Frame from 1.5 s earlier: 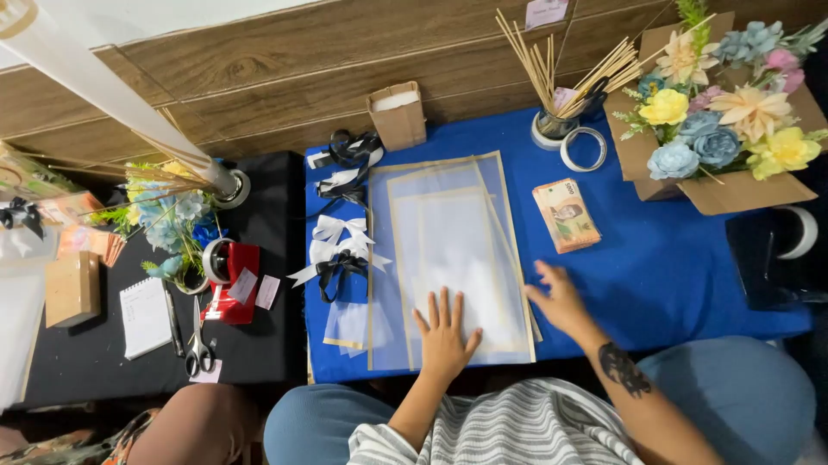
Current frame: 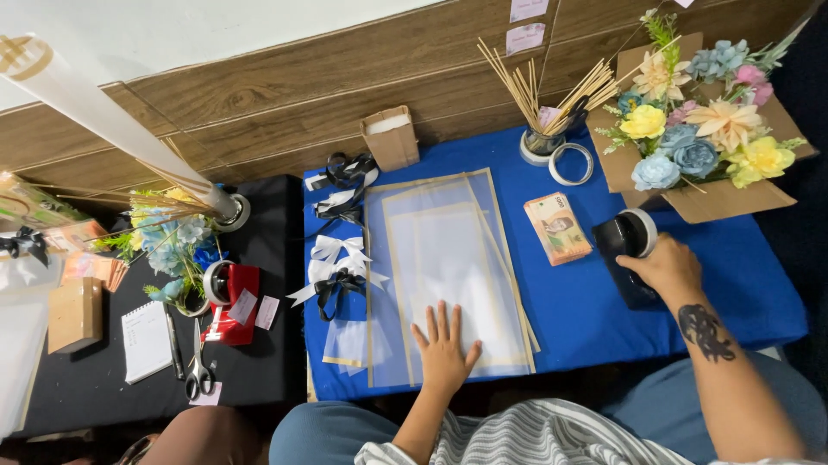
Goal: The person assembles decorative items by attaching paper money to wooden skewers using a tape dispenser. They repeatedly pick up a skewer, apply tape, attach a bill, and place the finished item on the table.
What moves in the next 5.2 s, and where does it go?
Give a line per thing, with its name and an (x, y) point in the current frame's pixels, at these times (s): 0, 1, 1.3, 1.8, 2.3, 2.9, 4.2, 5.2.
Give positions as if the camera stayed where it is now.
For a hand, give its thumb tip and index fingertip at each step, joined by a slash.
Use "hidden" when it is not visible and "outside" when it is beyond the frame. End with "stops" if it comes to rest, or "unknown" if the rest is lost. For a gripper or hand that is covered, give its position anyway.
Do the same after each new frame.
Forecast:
bunch of wooden skewers: (516, 90) (516, 90) (516, 90) (516, 90) (515, 90) (570, 54) (445, 342) (445, 342)
orange 5000 banknote: (558, 229) (558, 229) (558, 229) (558, 229) (558, 229) (558, 229) (558, 229) (515, 243)
left hand: (480, 340)/(457, 304) (481, 343)/(458, 308) (483, 344)/(458, 309) (485, 342)/(460, 306) (486, 342)/(460, 306) (487, 340)/(461, 305) (480, 324)/(468, 295) (482, 293)/(473, 270)
right hand: (617, 260)/(649, 251) (623, 117)/(618, 116) (630, 59)/(626, 60) (501, 95)/(516, 59) (496, 77)/(507, 78) outside (499, 256)/(504, 235) (518, 243)/(526, 238)

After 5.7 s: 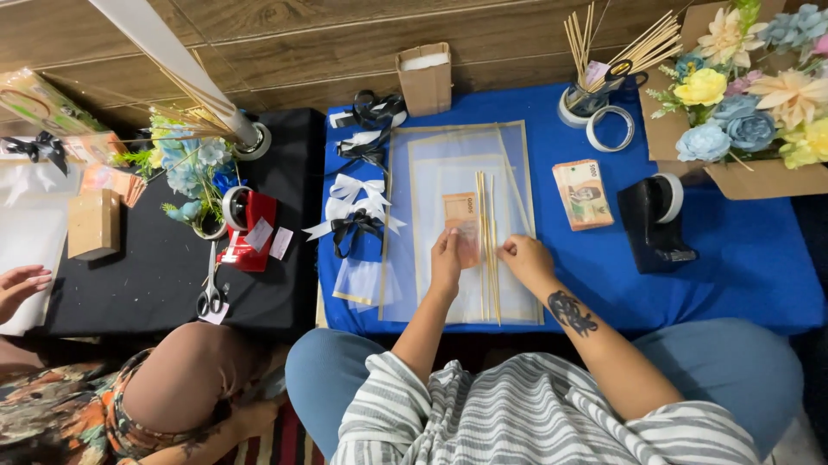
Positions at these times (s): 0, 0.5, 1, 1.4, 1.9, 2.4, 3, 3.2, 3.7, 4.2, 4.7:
orange 5000 banknote: (462, 229) (453, 224) (439, 220) (423, 226) (441, 225) (473, 211) (484, 208) (484, 208) (490, 207) (497, 208) (499, 202)
single wooden skewer: hidden hidden (475, 279) (453, 289) (462, 282) (492, 274) (492, 279) (490, 271) (488, 271) (493, 269) (495, 266)
left hand: (455, 228)/(458, 225) (451, 232)/(451, 220) (444, 229)/(435, 221) (428, 235)/(418, 226) (447, 233)/(441, 221) (476, 224)/(470, 213) (484, 233)/(477, 224) (491, 225)/(483, 213) (494, 234)/(486, 227) (500, 241)/(494, 240) (501, 237)/(496, 232)
right hand: (495, 252)/(502, 251) (498, 255)/(504, 255) (474, 289)/(484, 290) (450, 297)/(461, 298) (462, 281)/(475, 279) (486, 261)/(485, 252) (488, 267)/(487, 241) (500, 223)/(500, 206) (483, 202)/(491, 187) (487, 200)/(494, 188) (487, 194)/(493, 181)

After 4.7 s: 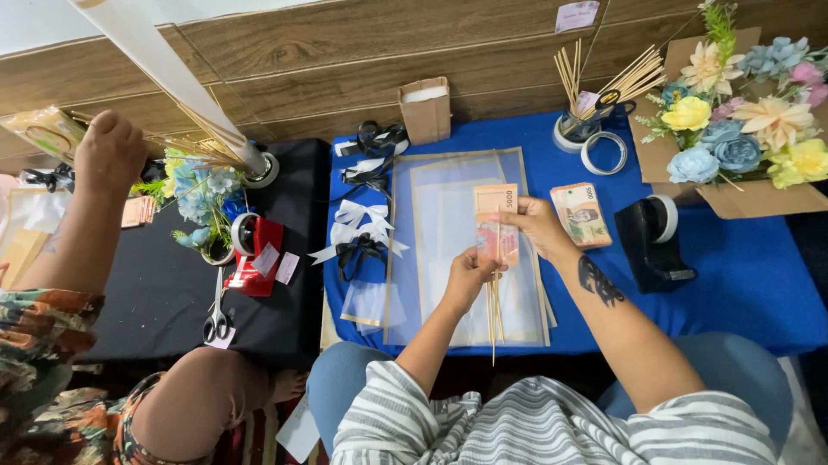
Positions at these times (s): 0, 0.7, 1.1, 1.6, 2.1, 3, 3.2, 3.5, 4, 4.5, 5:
orange 5000 banknote: (497, 225) (490, 200) (492, 207) (496, 211) (488, 214) (484, 194) (478, 196) (475, 199) (476, 201) (487, 205) (489, 207)
single wooden skewer: (495, 287) (494, 266) (490, 271) (491, 272) (489, 275) (483, 258) (480, 259) (480, 261) (480, 263) (488, 268) (488, 271)
left hand: (500, 259)/(496, 254) (495, 239)/(490, 236) (495, 246)/(489, 242) (497, 249)/(493, 243) (493, 250)/(485, 258) (485, 233)/(475, 243) (482, 235)/(480, 239) (481, 235)/(479, 243) (483, 238)/(476, 247) (493, 246)/(489, 242) (491, 247)/(486, 240)
right hand: (485, 216)/(490, 205) (481, 193)/(487, 182) (486, 200)/(491, 187) (508, 193)/(511, 181) (691, 265)/(690, 261) (686, 287)/(691, 288) (685, 285)/(690, 288) (681, 284)/(688, 288) (662, 297)/(667, 299) (549, 203)/(572, 168) (492, 195)/(518, 157)

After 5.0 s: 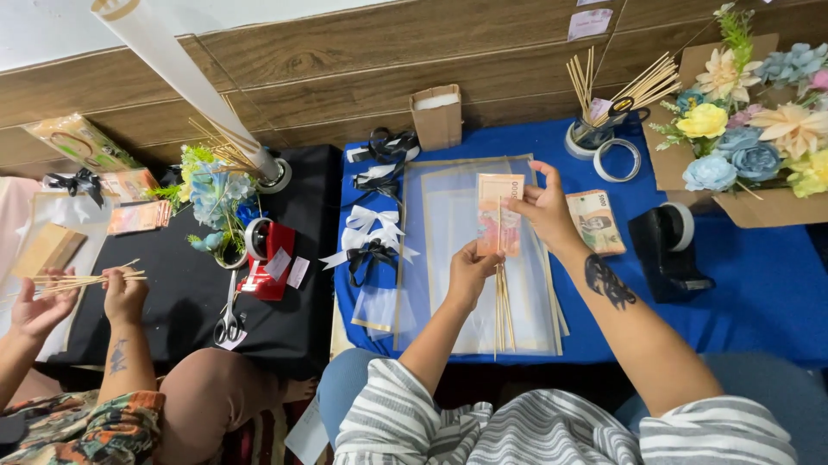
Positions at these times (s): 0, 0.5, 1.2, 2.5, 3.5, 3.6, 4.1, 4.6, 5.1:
orange 5000 banknote: (499, 214) (500, 214) (502, 215) (505, 214) (505, 215) (506, 217) (508, 218) (521, 210) (522, 214)
left hand: (502, 255)/(496, 248) (501, 251)/(496, 246) (499, 249)/(495, 245) (500, 252)/(497, 249) (502, 252)/(498, 249) (502, 253)/(498, 250) (506, 256)/(502, 251) (510, 262)/(507, 252) (516, 266)/(516, 259)
right hand: (503, 203)/(529, 165) (496, 200)/(526, 162) (530, 179)/(537, 172) (507, 206)/(511, 192) (509, 207)/(516, 209) (508, 207)/(519, 205) (507, 206)/(526, 177) (518, 199)/(540, 170) (520, 203)/(543, 176)

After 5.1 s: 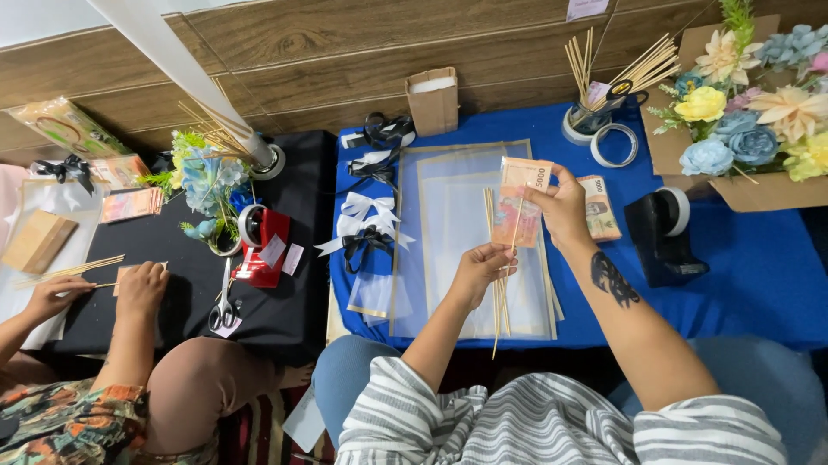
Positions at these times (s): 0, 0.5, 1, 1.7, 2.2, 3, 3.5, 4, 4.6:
orange 5000 banknote: (520, 201) (519, 202) (510, 199) (510, 198) (508, 199) (504, 194) stops
single wooden skewer: (510, 269) (509, 268) (507, 265) (504, 264) (504, 264) (497, 252) stops
left hand: (514, 254)/(513, 247) (511, 255)/(510, 249) (507, 249)/(508, 249) (506, 248)/(507, 248) (505, 248)/(505, 248) (500, 245)/(500, 240) (501, 245)/(501, 241) (503, 245)/(503, 240) (505, 244)/(499, 232)
right hand: (518, 190)/(541, 162) (576, 186)/(593, 161) (701, 264)/(696, 262) (701, 284)/(713, 286) (698, 284)/(699, 288) (528, 232)/(528, 229) (505, 233)/(507, 230) (501, 232)/(508, 228) (504, 229)/(525, 197)

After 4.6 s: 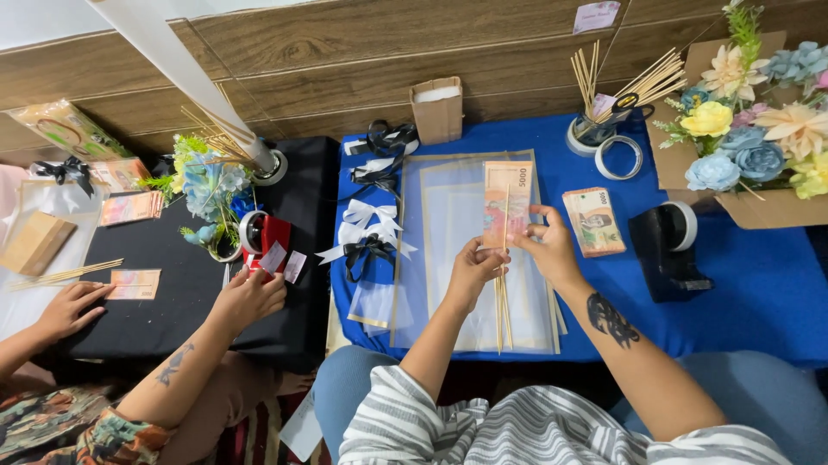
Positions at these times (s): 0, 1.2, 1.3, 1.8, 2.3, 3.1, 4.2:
orange 5000 banknote: (507, 203) (464, 202) (462, 203) (434, 199) (430, 192) stops
single wooden skewer: (503, 267) (492, 273) (486, 274) (440, 266) (453, 250) stops
left hand: (506, 254)/(501, 242) (473, 239)/(474, 239) (470, 238)/(471, 237) (420, 230)/(415, 222) (463, 217)/(441, 199) (467, 211)/(436, 198) (468, 272)/(451, 254)
right hand: (506, 239)/(527, 207) (498, 311)/(489, 312) (491, 308)/(488, 312) (440, 276)/(442, 282) (543, 297)/(541, 303) (590, 253)/(607, 237) (610, 237)/(612, 239)

